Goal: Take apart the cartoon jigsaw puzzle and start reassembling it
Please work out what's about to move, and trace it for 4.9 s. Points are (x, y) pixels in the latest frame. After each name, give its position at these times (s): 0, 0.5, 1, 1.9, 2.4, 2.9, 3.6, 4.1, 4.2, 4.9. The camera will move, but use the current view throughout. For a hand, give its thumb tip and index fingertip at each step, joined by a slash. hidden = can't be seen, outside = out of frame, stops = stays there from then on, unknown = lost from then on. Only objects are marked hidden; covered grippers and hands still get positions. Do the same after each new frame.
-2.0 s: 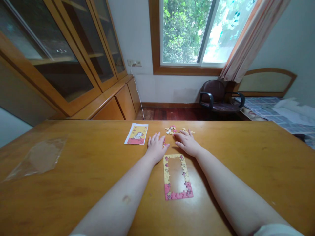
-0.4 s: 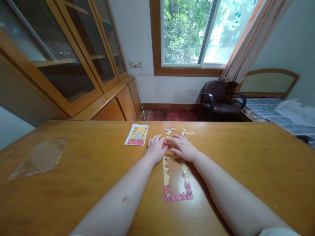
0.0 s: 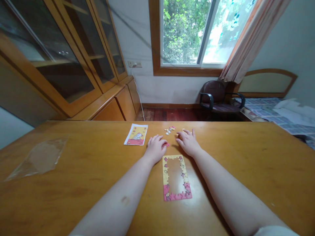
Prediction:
bunch of white puzzle pieces: (169, 130) (169, 130) (169, 130) (169, 130) (169, 130) (169, 130) (168, 133) (180, 142) (180, 143) (185, 144)
right hand: (176, 138)/(176, 134) (173, 134)/(174, 127) (173, 138)/(173, 128) (170, 133)/(171, 127) (174, 146)/(175, 138) (168, 149)/(169, 139) (167, 142)/(167, 134) (177, 150)/(177, 142) (176, 148)/(177, 141) (185, 134)/(181, 133)

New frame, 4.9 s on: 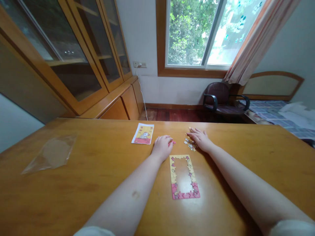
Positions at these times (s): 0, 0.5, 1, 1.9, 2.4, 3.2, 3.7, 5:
yellow and pink puzzle border: (184, 176) (184, 176) (184, 176) (184, 176) (184, 172) (184, 169) stops
pink and white puzzle piece: hidden hidden hidden hidden (162, 145) (173, 155) (183, 163) (179, 176)
left hand: (172, 142)/(173, 141) (165, 142)/(169, 138) (161, 145)/(162, 141) (163, 147)/(166, 143) (160, 147)/(163, 145) (160, 148)/(160, 148) (186, 160)/(180, 158) (174, 153)/(172, 154)
right hand: (191, 134)/(187, 133) (195, 140)/(191, 134) (209, 137)/(203, 133) (185, 166)/(182, 161) (185, 164)/(182, 157) (187, 161)/(183, 155) (187, 163)/(185, 159) (184, 179)/(183, 176)

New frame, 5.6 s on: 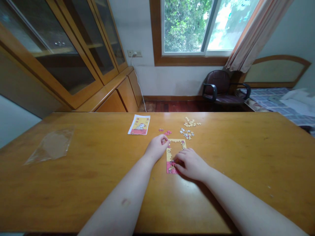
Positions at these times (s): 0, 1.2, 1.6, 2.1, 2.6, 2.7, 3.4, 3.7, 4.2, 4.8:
left hand: (168, 142)/(167, 143) (168, 142)/(167, 143) (169, 147)/(169, 144) (169, 147)/(169, 144) (169, 147)/(169, 144) (169, 147)/(169, 144) (167, 144)/(167, 143) (160, 138)/(161, 135) (160, 139)/(160, 135) (160, 138)/(160, 131)
right hand: (176, 165)/(176, 164) (177, 165)/(175, 166) (177, 165)/(178, 169) (176, 164)/(177, 168) (176, 166)/(173, 166) (177, 164)/(174, 164) (178, 155)/(179, 147) stops

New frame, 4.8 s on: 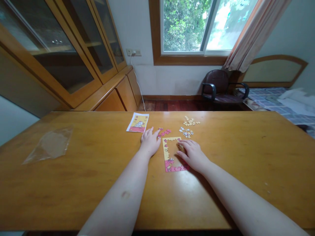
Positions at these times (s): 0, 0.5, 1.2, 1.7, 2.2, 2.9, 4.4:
pink and white puzzle piece: (160, 128) (160, 128) (160, 129) (153, 134) (154, 135) (161, 139) (175, 160)
left hand: (159, 137)/(159, 130) (156, 138)/(159, 134) (159, 137)/(159, 130) (149, 137)/(153, 132) (153, 136)/(153, 134) (160, 141)/(160, 140) (170, 159)/(169, 157)

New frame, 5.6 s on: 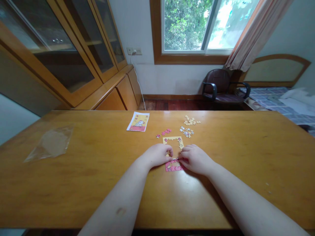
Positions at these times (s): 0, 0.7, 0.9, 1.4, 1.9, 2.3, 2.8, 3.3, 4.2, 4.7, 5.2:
pink and white puzzle piece: (158, 136) (158, 136) (158, 136) (158, 136) (157, 136) (166, 139) (178, 152) (179, 151) (180, 159) stops
left hand: (170, 158)/(172, 157) (168, 159)/(169, 157) (169, 160)/(169, 157) (157, 137)/(156, 132) (157, 138)/(157, 137) (166, 139)/(167, 136) (177, 152)/(177, 146) (177, 150)/(178, 147) (175, 161)/(178, 161) stops
right hand: (180, 160)/(180, 161) (181, 162)/(178, 163) (180, 163)/(176, 164) (180, 158)/(178, 159) (179, 158)/(178, 159) (181, 153)/(179, 153) (181, 154)/(178, 151) (182, 153)/(181, 151) (185, 160)/(182, 159) stops

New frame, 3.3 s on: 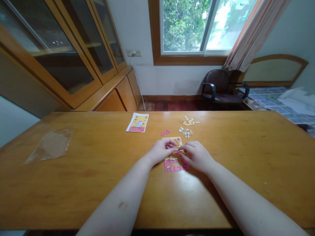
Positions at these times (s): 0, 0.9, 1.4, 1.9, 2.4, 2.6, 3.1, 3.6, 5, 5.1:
yellow and pink puzzle border: (174, 154) (174, 154) (174, 154) (174, 154) (174, 154) (174, 154) (174, 154) (174, 155) (171, 149) (171, 148)
pink and white puzzle piece: (178, 151) (179, 159) (179, 159) (178, 160) (179, 160) (179, 160) (178, 160) hidden hidden hidden
bunch of pink puzzle pieces: (165, 132) (165, 132) (165, 132) (165, 132) (165, 132) (165, 132) (165, 132) hidden (150, 138) (150, 137)
left hand: (176, 151)/(176, 147) (174, 161)/(177, 161) (175, 162)/(176, 162) (175, 162)/(176, 160) (177, 163)/(180, 162) (177, 163)/(180, 163) (169, 147)/(170, 146) (170, 143)/(169, 131) (146, 140)/(149, 137) (147, 141)/(149, 139)
right hand: (181, 153)/(180, 151) (184, 161)/(181, 159) (183, 161)/(181, 159) (185, 160)/(181, 160) (186, 159)/(182, 161) (186, 159)/(181, 162) (184, 158)/(181, 160) (177, 170)/(176, 144) (176, 156)/(176, 137) (176, 154)/(176, 138)

